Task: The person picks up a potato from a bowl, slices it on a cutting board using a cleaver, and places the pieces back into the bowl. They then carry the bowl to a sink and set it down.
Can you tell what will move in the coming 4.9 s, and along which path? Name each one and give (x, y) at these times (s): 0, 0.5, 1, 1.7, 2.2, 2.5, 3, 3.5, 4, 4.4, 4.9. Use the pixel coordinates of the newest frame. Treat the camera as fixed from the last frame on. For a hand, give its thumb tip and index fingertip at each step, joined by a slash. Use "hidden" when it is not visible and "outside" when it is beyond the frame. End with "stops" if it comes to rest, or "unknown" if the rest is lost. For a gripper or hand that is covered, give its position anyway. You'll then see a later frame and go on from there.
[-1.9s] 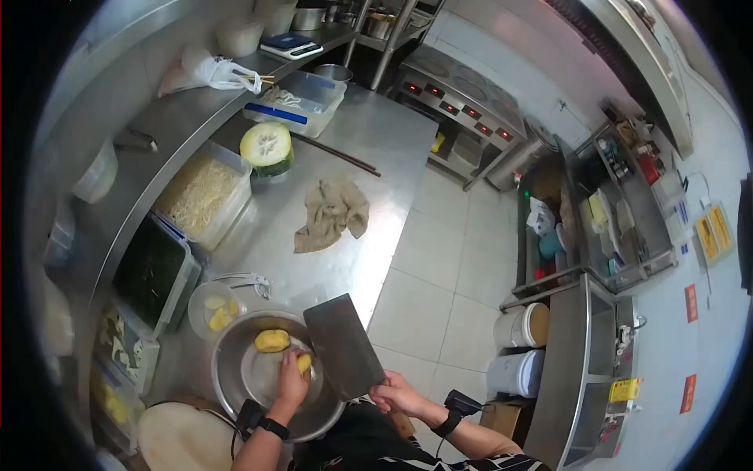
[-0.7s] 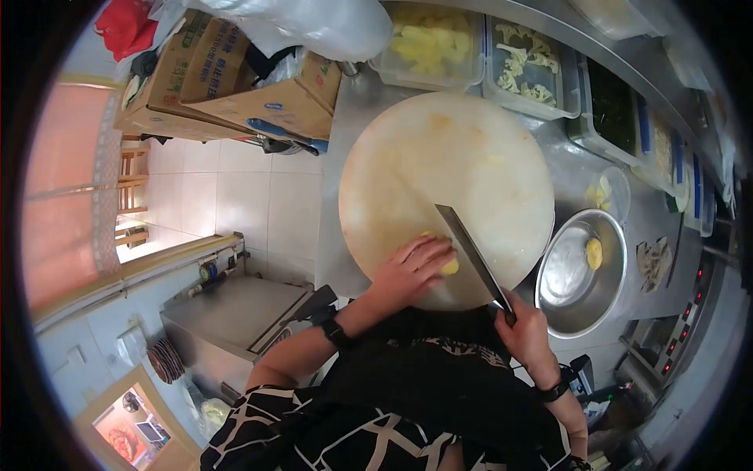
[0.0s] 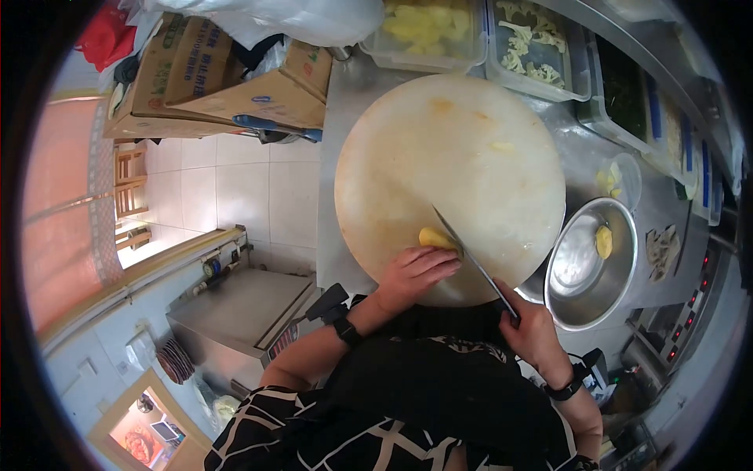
steel cleaver: (468, 253) (465, 271) (465, 279) (457, 255) (459, 265) (452, 257) (452, 257) (452, 256) (475, 240) (468, 246) (458, 246)
peeled yellow potato: (438, 244) (439, 245) (441, 249) (429, 242) (428, 243) (427, 246) (427, 244) (429, 244) (451, 227) (443, 235) (440, 237)
small stack of potato end slices: hidden hidden (462, 229) (462, 229) (462, 229) (462, 229) (462, 229) (462, 229) (483, 218) stops
left hand: (444, 271)/(455, 264) (431, 278)/(439, 270) (431, 278)/(440, 267) (439, 274)/(443, 266) (439, 274)/(444, 265) (437, 275)/(442, 267) (439, 275)/(442, 265) (438, 273)/(442, 268) (456, 255)/(465, 245) (444, 265)/(456, 253) (438, 268)/(455, 256)
right hand: (506, 318)/(500, 283) (519, 340)/(509, 293) (514, 345)/(508, 295) (496, 326)/(494, 276) (496, 334)/(498, 284) (493, 331)/(490, 281) (493, 331)/(489, 281) (497, 322)/(487, 284) (515, 306)/(508, 270) (509, 315)/(505, 273) (498, 316)/(494, 269)

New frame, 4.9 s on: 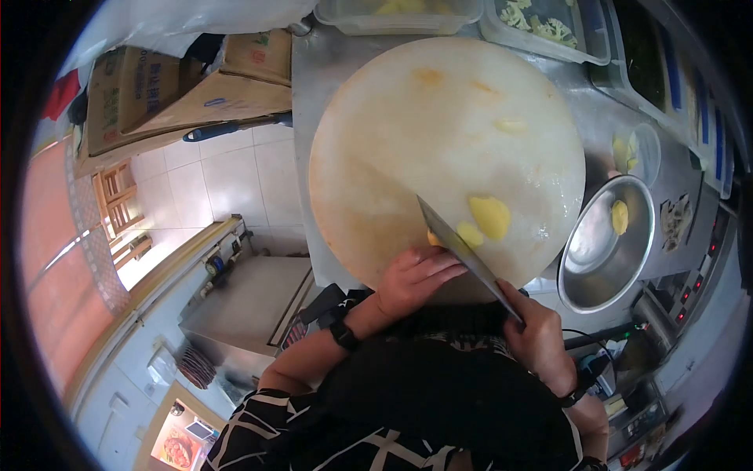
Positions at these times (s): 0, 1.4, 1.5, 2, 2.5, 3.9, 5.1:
steel cleaver: (461, 247) (462, 234) (460, 249) (456, 253) (456, 254) (447, 239) (456, 240)
left hand: (440, 277)/(459, 265) (441, 280)/(455, 268) (441, 279)/(453, 268) (438, 283)/(450, 272) (437, 281)/(453, 270) (435, 281)/(448, 270) (433, 282)/(444, 271)
right hand: (508, 323)/(503, 276) (501, 319)/(495, 275) (506, 330)/(501, 283) (504, 338)/(498, 292) (500, 336)/(495, 292) (488, 315)/(482, 270) (495, 326)/(488, 283)

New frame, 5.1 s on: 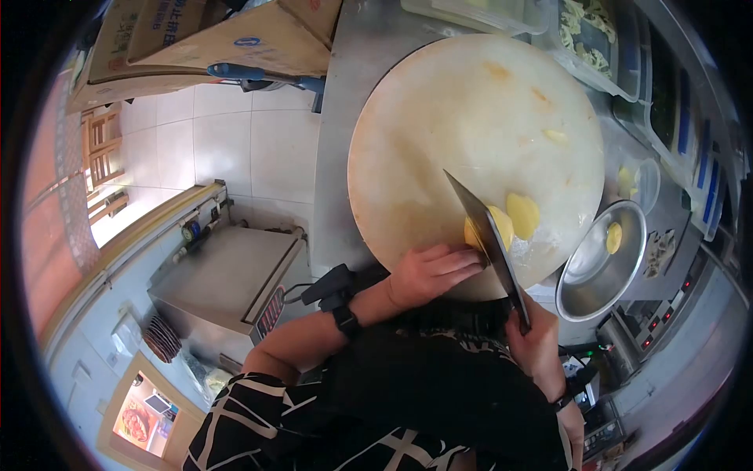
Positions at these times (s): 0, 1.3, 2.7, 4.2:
steel cleaver: (485, 232) (484, 233) (506, 257) (465, 281)
peeled yellow potato: (475, 234) (475, 237) (481, 252) (472, 244)
left hand: (461, 271)/(477, 261) (461, 273)/(478, 264) (463, 266)/(466, 245) (462, 274)/(461, 256)
right hand: (512, 321)/(512, 278) (512, 328)/(511, 285) (529, 336)/(527, 309) (511, 353)/(511, 309)

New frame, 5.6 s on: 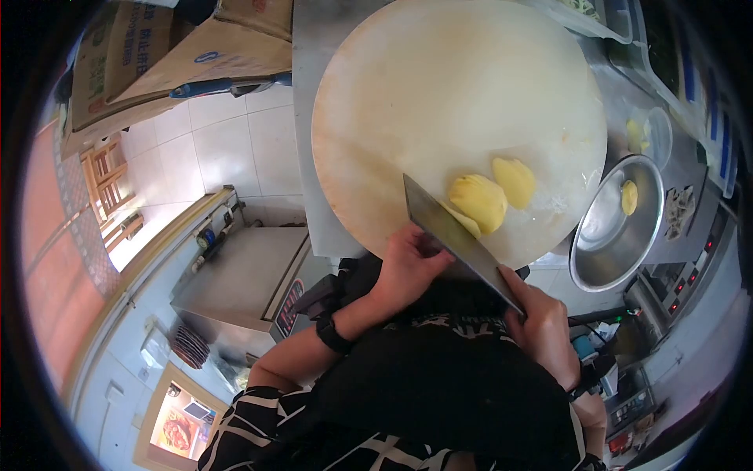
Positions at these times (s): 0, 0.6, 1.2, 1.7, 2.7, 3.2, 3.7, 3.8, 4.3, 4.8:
steel cleaver: (454, 235) (459, 259) (457, 238) (473, 227) (458, 214) (470, 231) (464, 228) (463, 224) (504, 219) (619, 251)
peeled yellow potato: (468, 214) (466, 214) (466, 211) (466, 211) (473, 204) (475, 206) (476, 206) (478, 206) (469, 206) (482, 222)
left hand: (453, 249)/(451, 229) (454, 253)/(453, 233) (455, 246)/(452, 228) (456, 244)/(453, 239) (456, 240)/(452, 236) (459, 241)/(454, 237) (457, 244)/(454, 239) (457, 244)/(454, 240) (452, 240)/(448, 218) (452, 228)/(504, 213)
right hand: (509, 315)/(506, 261) (512, 339)/(510, 284) (504, 319)/(501, 269) (509, 318)/(507, 276) (506, 298)/(498, 260) (512, 317)/(507, 279) (505, 314)/(502, 272) (505, 313)/(503, 271) (532, 309)/(532, 281) (585, 315)/(580, 324)

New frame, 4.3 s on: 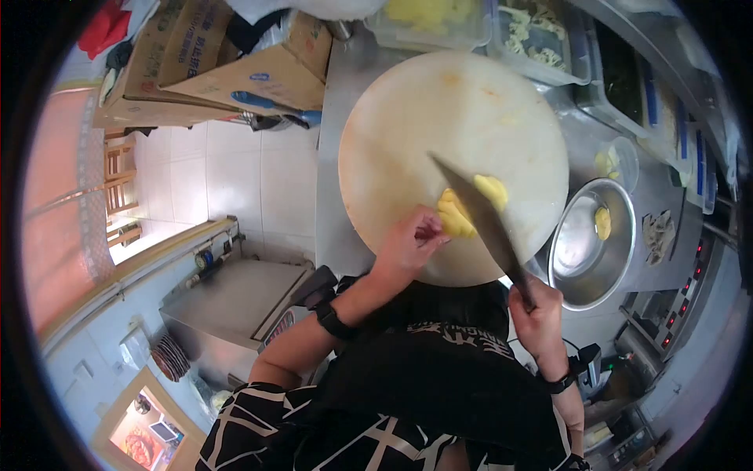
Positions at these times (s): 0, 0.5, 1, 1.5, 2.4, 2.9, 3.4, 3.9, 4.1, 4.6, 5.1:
steel cleaver: (482, 215) (586, 245) (607, 253) (602, 266) (619, 312) (615, 311) (601, 260) (504, 220) (501, 222) (516, 219) (463, 236)
peeled yellow potato: (455, 213) (467, 229) (459, 8) hidden hidden hidden hidden hidden hidden hidden hidden
peeled potato with dark spots: (602, 223) (602, 223) (602, 223) (602, 223) (602, 223) (600, 234) (511, 237) (447, 225) (446, 222) (463, 223) (484, 183)
small stack of potato end slices: (492, 191) (492, 191) (492, 191) (499, 213) hidden hidden hidden hidden hidden hidden hidden
left hand: (442, 241)/(439, 223) (442, 234)/(484, 220) (488, 28)/(468, 25) (503, 228)/(510, 209) (602, 248)/(614, 241) (594, 236)/(600, 222) (507, 249)/(515, 216) (448, 242)/(449, 197) (432, 237)/(435, 212) (458, 244)/(460, 198) (469, 250)/(459, 195)
right hand: (512, 292)/(509, 264) (565, 309)/(561, 317) (585, 308)/(581, 317) (580, 316)/(577, 325) (595, 344)/(592, 350) (592, 344)/(590, 348) (582, 311)/(581, 321) (522, 288)/(521, 270) (522, 288)/(522, 269) (529, 284)/(527, 277) (521, 301)/(524, 257)

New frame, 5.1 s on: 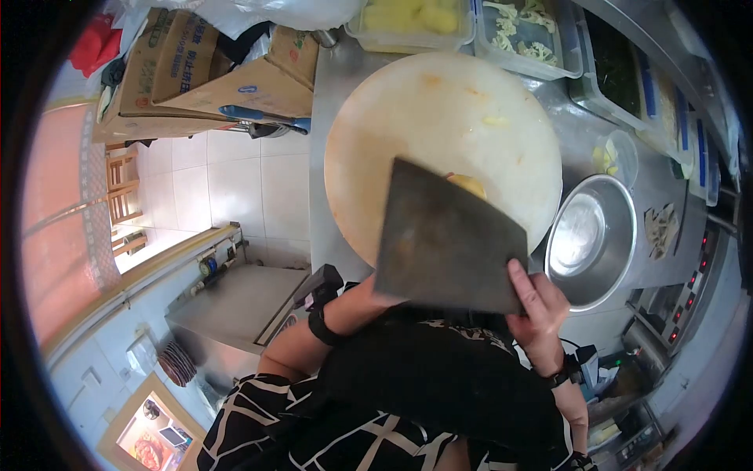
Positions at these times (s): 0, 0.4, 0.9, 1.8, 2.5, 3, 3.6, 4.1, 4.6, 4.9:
steel cleaver: (449, 241) (412, 291) (397, 325) (384, 342) (474, 185) (381, 334) (442, 222) (480, 172) (526, 200) (522, 212)
peeled potato with dark spots: (466, 187) (469, 212) (462, 219) (452, 224) (435, 264) (443, 222) (433, 283) (430, 216) (423, 237) (428, 225)
left hand: (451, 257)/(441, 201) (445, 204)/(457, 198) (444, 186)/(468, 187) (430, 185)/(456, 196) (441, 314)/(425, 224) (434, 199)/(437, 181) (441, 312)/(442, 250) (436, 239)/(427, 186) (452, 137)/(461, 110) (428, 240)/(435, 209)
right hand: (512, 306)/(511, 262) (496, 308)/(480, 286) (494, 313)/(470, 300) (493, 327)/(464, 314) (512, 266)/(512, 218) (484, 318)/(456, 308) (499, 285)/(490, 238) (541, 240)/(534, 189) (574, 268)/(578, 230) (544, 286)/(545, 264)

